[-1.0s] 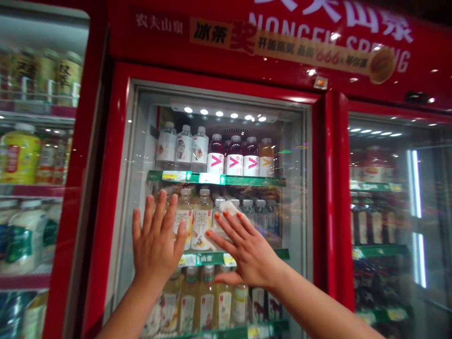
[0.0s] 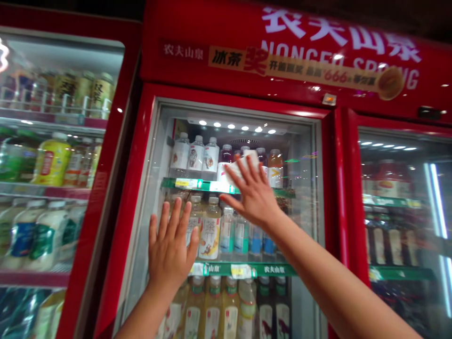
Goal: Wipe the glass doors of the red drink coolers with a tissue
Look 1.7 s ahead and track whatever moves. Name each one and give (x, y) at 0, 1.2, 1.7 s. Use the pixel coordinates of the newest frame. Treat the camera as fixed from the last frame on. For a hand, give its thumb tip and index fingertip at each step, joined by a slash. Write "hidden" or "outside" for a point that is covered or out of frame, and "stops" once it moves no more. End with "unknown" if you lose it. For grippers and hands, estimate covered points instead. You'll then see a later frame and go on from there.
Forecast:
white tissue: (249, 165) (194, 146) (173, 253)
left hand: (195, 229)/(189, 205) (172, 248)/(159, 221) (199, 278)/(194, 248)
right hand: (225, 187)/(232, 159) (160, 166)/(168, 138) (219, 300)/(218, 258)

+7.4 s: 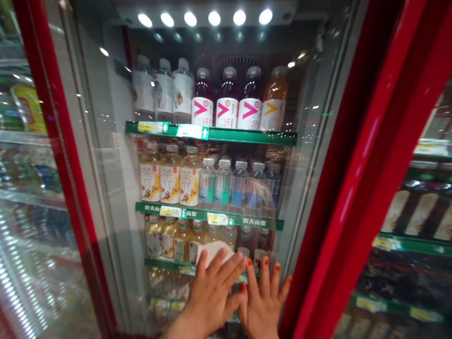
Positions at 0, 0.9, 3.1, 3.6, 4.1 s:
white tissue: (214, 257) (239, 234) (137, 213) (142, 175) (186, 155)
left hand: (234, 281)/(241, 255) (254, 262)/(266, 244) (174, 226)/(169, 200) (179, 206)/(175, 171) (206, 193)/(187, 139)
right hand: (245, 280)/(249, 263) (267, 333)/(287, 298) unknown

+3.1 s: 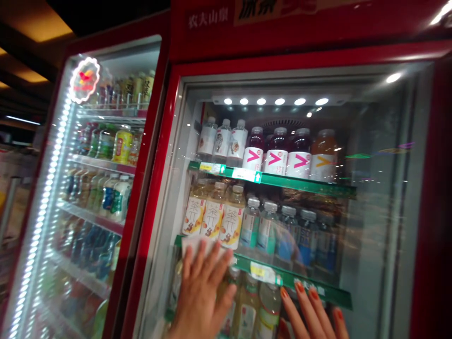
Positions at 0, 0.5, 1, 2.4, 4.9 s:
white tissue: (200, 250) (217, 213) (282, 207) (301, 105) (393, 123)
left hand: (231, 272)/(233, 242) (247, 252)/(250, 214) (297, 249)/(297, 198) (210, 232)/(210, 202) (204, 232)/(198, 199)

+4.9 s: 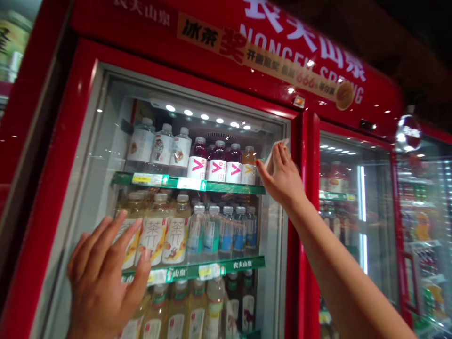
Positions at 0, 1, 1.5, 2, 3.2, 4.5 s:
white tissue: (278, 153) (283, 142) (270, 164) (284, 155) (278, 161) (274, 171)
left hand: (145, 264)/(139, 228) (206, 179)/(211, 147) (233, 158)/(235, 133) (234, 160)/(235, 134) unknown
right hand: (253, 171)/(274, 150) (263, 155)/(275, 141) (248, 162)/(268, 140) (253, 162)/(277, 140) (249, 154)/(280, 142) (248, 173)/(270, 150)

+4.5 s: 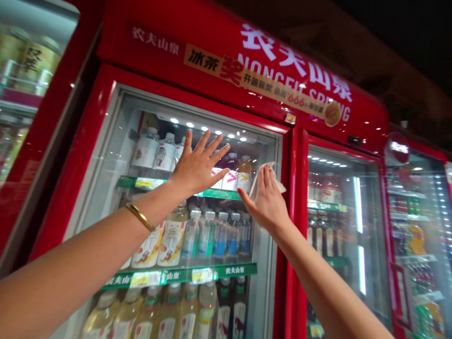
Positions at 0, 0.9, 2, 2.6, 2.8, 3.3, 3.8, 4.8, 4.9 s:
white tissue: (266, 181) (272, 152) (275, 164) (271, 170) (269, 167) (256, 191) (271, 169) (235, 144) (199, 142)
right hand: (241, 182)/(264, 161) (247, 152)/(270, 140) (245, 176)/(265, 156) (248, 173)/(266, 155) (248, 179)/(267, 159) (233, 203)/(251, 171) (245, 178)/(262, 159) (200, 141)/(228, 129) (171, 149)/(198, 126)

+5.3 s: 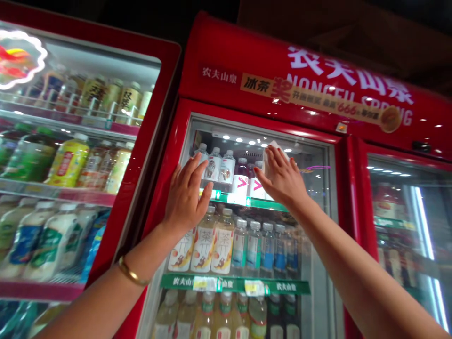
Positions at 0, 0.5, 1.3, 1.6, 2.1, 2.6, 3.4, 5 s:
white tissue: (275, 157) (273, 153) (315, 174) (214, 210) (221, 282) (286, 190) (321, 253) outside
left hand: (210, 185)/(210, 160) (210, 186)/(208, 159) (215, 189)/(200, 157) (191, 198)/(185, 167) (190, 241)/(191, 212) (200, 243)/(201, 213) (192, 281)/(199, 250) (179, 333)/(189, 294)
right hand: (255, 162)/(266, 144) (261, 163)/(269, 147) (298, 167)/(310, 152) (195, 240)/(192, 212) (208, 316)/(201, 280) (273, 204)/(275, 179) (296, 258)/(317, 239) outside

